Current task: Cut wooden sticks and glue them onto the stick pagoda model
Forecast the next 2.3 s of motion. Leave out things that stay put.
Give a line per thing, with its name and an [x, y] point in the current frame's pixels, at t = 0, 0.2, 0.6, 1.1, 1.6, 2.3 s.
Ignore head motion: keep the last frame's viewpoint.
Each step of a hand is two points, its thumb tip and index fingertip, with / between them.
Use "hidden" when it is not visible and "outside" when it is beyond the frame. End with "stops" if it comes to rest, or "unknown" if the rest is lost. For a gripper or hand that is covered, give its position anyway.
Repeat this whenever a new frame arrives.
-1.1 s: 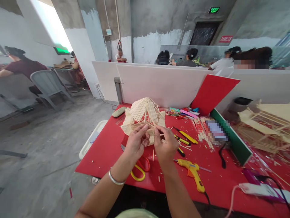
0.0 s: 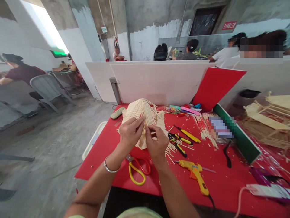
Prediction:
short wooden stick: [145, 123] [145, 123] [146, 123] [149, 141] [147, 159] [131, 162]
left hand: [142, 123]/[144, 118] [142, 122]/[144, 117] [142, 123]/[144, 117] [151, 148]/[153, 146] [148, 162]/[149, 160] [128, 165]/[132, 166]
right hand: [148, 130]/[148, 127] [148, 129]/[149, 127] [147, 129]/[148, 127] [153, 156]/[152, 153] [155, 171]/[153, 167] [135, 170]/[134, 157]

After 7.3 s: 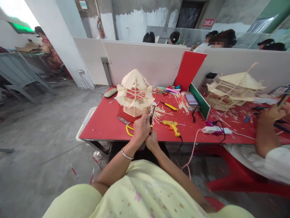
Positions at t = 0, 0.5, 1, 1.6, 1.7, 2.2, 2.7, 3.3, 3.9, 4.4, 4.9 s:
short wooden stick: [150, 114] [143, 116] [140, 108] [138, 97] [139, 98] [133, 112] [120, 118] [127, 115] [138, 115] [141, 114] [140, 113]
black and yellow cutting pliers: [151, 120] [157, 119] [161, 114] [165, 109] stops
scissors with red and yellow handles: [128, 125] [128, 125] [128, 125] [128, 125] [128, 125] [132, 128] [132, 126] [135, 126] [145, 125] [147, 126] [148, 127]
left hand: [150, 117]/[149, 123] [144, 115]/[146, 118] [140, 108]/[141, 110] [140, 92]/[138, 96] [141, 93]/[140, 96] [134, 113]/[134, 112] [120, 116]/[122, 116] [129, 114]/[129, 115] [139, 114]/[139, 115] [141, 115]/[142, 118] [142, 114]/[142, 117]
right hand: [144, 131]/[144, 128] [153, 124]/[154, 122] unknown

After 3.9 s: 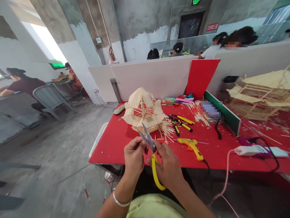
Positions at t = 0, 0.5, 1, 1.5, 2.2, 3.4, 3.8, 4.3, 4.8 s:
short wooden stick: [145, 142] [148, 141] [148, 139] [144, 139] [128, 130] [144, 105] [145, 104] [144, 101] [145, 101]
scissors with red and yellow handles: [155, 154] [159, 155] [159, 155] [158, 156] [133, 145] [136, 131] stops
left hand: [146, 141]/[146, 142] [150, 143]/[150, 146] [150, 141]/[150, 144] [145, 142]/[147, 143] [128, 127]/[129, 128] [144, 106]/[144, 97] [145, 105]/[144, 97] [138, 101]/[143, 96] [138, 103]/[144, 95]
right hand: [150, 156]/[153, 140] [154, 157]/[158, 142] [154, 157]/[157, 141] [153, 156]/[154, 142] [135, 144]/[134, 139] [146, 107]/[147, 108] [145, 107]/[147, 107] [145, 106]/[146, 107] [146, 107]/[147, 104]

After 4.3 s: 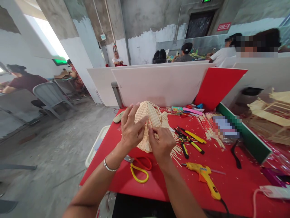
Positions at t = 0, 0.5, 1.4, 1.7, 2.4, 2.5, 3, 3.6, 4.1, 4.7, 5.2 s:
short wooden stick: [150, 124] [150, 123] [150, 123] [150, 124] [150, 124] [150, 124] [151, 124] [150, 125] [164, 160] [173, 159] [157, 149]
yellow hot glue gun: [203, 173] [203, 173] [203, 173] [203, 173] [203, 173] [203, 173] [203, 173] [203, 173] [203, 173] [201, 171] [200, 148]
left hand: [142, 123]/[149, 118] [142, 124]/[150, 116] [143, 126]/[150, 117] [143, 126]/[151, 117] [144, 127]/[151, 118] [143, 127]/[151, 118] [144, 127]/[151, 118] [144, 128]/[150, 120] [166, 167]/[167, 165] [176, 167]/[174, 169] [158, 156]/[160, 158]
right hand: [150, 129]/[152, 131] [152, 131]/[153, 127] [152, 131]/[154, 128] [152, 131]/[153, 128] [153, 132]/[153, 130] [153, 132]/[153, 130] [153, 131]/[156, 127] [153, 132]/[153, 129] [166, 172]/[169, 170] [211, 185]/[212, 182] [199, 166]/[202, 164]

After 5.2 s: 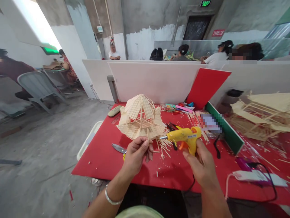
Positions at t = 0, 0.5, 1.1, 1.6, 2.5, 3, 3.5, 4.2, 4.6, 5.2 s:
short wooden stick: [148, 136] [139, 132] [138, 130] [139, 120] [137, 119] [137, 119] [142, 120] [134, 120] stops
yellow hot glue gun: [186, 136] [167, 121] [165, 120] [164, 110] [160, 102] [158, 103] [176, 107] [159, 101] stops
left hand: [149, 140]/[150, 143] [138, 136]/[142, 139] [137, 134]/[140, 137] [140, 125]/[142, 128] [137, 123]/[140, 126] [137, 123]/[139, 127] [141, 125]/[143, 127] [134, 124]/[136, 128] stops
right hand: [183, 149]/[186, 148] [166, 128]/[171, 127] [165, 127]/[169, 124] [166, 116]/[171, 113] [165, 109]/[167, 105] [162, 108]/[165, 105] [172, 113]/[181, 111] [163, 107]/[166, 104] stops

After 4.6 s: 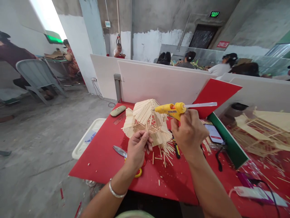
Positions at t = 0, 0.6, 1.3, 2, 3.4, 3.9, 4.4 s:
short wooden stick: [147, 127] [148, 127] [164, 133] [158, 127] [157, 120] stops
yellow hot glue gun: [173, 110] [174, 110] [203, 174] [208, 174] stops
left hand: [147, 133]/[148, 136] [148, 133]/[148, 136] [164, 140]/[165, 140] [158, 133]/[160, 135] [157, 130]/[157, 114] [157, 129]/[156, 115] [156, 129]/[156, 116]
right hand: [178, 118]/[180, 114] [180, 119]/[181, 113] [199, 178]/[207, 185] [160, 143]/[161, 137] [157, 129]/[158, 125] [156, 129]/[159, 124] [157, 128]/[162, 124]

